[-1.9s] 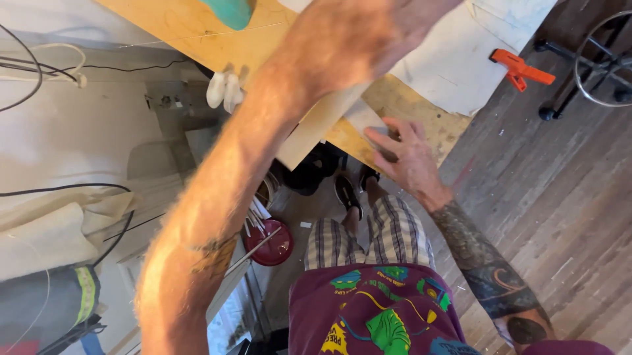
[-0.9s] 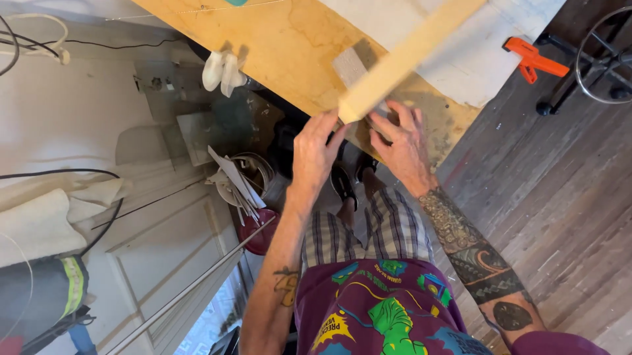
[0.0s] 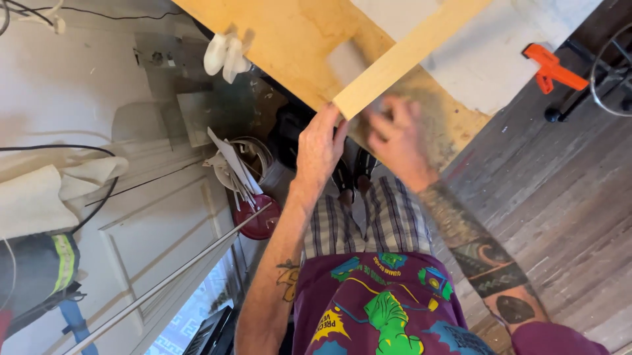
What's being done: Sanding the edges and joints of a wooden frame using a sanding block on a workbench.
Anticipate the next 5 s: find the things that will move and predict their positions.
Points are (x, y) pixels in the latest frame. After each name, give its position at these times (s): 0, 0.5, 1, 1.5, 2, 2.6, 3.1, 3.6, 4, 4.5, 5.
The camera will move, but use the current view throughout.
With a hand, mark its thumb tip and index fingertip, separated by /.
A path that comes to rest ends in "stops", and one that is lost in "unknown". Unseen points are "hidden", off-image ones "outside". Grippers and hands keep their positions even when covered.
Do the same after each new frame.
light wooden frame: (415, 49) (420, 41) (413, 18) outside outside outside outside outside outside outside outside
gray sanding block: (357, 79) (384, 64) (367, 95) (379, 34) (357, 78) (347, 73) (440, 18) (432, 23) (418, 17) (418, 43) (354, 69)
left hand: (348, 118)/(344, 103) (350, 118)/(348, 101) (349, 115)/(345, 101) (339, 83)/(333, 73) (336, 83)/(332, 72) (330, 86)/(326, 76) (334, 89)/(332, 74) (323, 72)/(318, 55) (317, 63)/(314, 50) (317, 53)/(311, 40) (316, 47)/(314, 39)
right hand: (372, 129)/(367, 116) (396, 111)/(391, 95) (381, 129)/(373, 114) (385, 85)/(381, 62) (376, 115)/(363, 94) (366, 115)/(357, 98) (441, 67)/(443, 42) (450, 77)/(444, 53) (429, 70)/(426, 47) (435, 91)/(429, 69) (367, 116)/(363, 96)

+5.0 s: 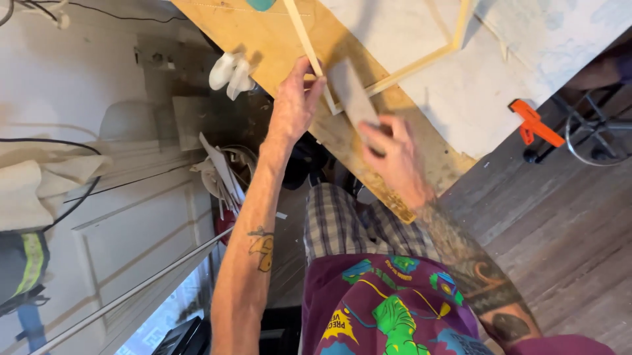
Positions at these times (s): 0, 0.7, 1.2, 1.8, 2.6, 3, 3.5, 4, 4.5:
light wooden frame: (375, 30) (369, 27) (367, 18) (467, 60) (430, 99) (419, 88) (419, 83) (420, 84) (428, 81)
gray sanding block: (355, 101) (375, 106) (418, 64) (408, 164) (357, 123) (353, 115) (346, 132) (339, 125) (381, 115)
left hand: (322, 78)/(321, 70) (323, 83)/(319, 73) (327, 87)/(322, 73) (365, 122)/(366, 90) (336, 160)/(314, 93) (323, 135)/(318, 121) stops
right hand: (364, 146)/(362, 127) (385, 153)/(384, 129) (415, 119)/(419, 96) (414, 202)/(418, 183) (356, 159)/(359, 145) (349, 156)/(353, 138) (355, 168)/(353, 150) (344, 165)/(343, 151) (378, 156)/(380, 138)

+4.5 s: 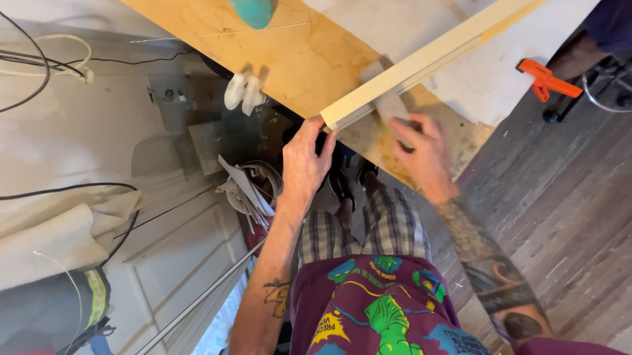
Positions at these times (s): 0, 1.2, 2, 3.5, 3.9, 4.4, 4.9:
light wooden frame: (430, 59) (442, 50) (445, 50) (440, 49) (440, 49) (397, 33) (382, 35)
gray sanding block: (389, 103) (443, 86) (441, 83) (387, 86) (397, 94) (396, 77) (388, 108)
left hand: (335, 130)/(330, 121) (334, 129)/(328, 118) (332, 136)/(326, 123) (338, 128)/(332, 115) (338, 129)/(328, 117) (324, 99)/(319, 86) (310, 81)/(311, 75)
right hand: (394, 142)/(392, 124) (452, 124)/(450, 105) (448, 116)/(445, 98) (393, 126)/(389, 108) (412, 135)/(408, 114) (406, 126)/(404, 106) (398, 144)/(397, 127)

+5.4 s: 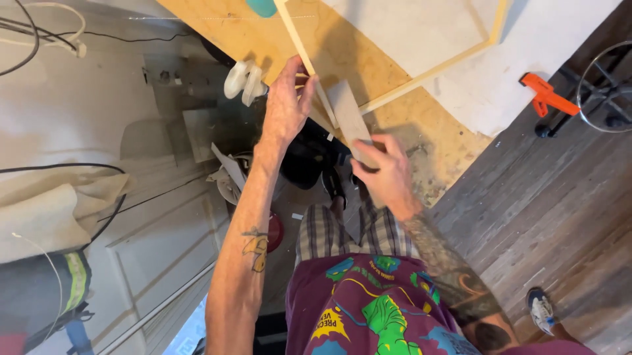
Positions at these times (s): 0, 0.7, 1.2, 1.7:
light wooden frame: (390, 35) (392, 25) (390, 19) (389, 17)
gray sanding block: (351, 120) (378, 119) (458, 44) (480, 54)
right hand: (353, 160)/(355, 142) (382, 158)/(386, 141) (464, 92)/(467, 71) (489, 101)/(489, 82)

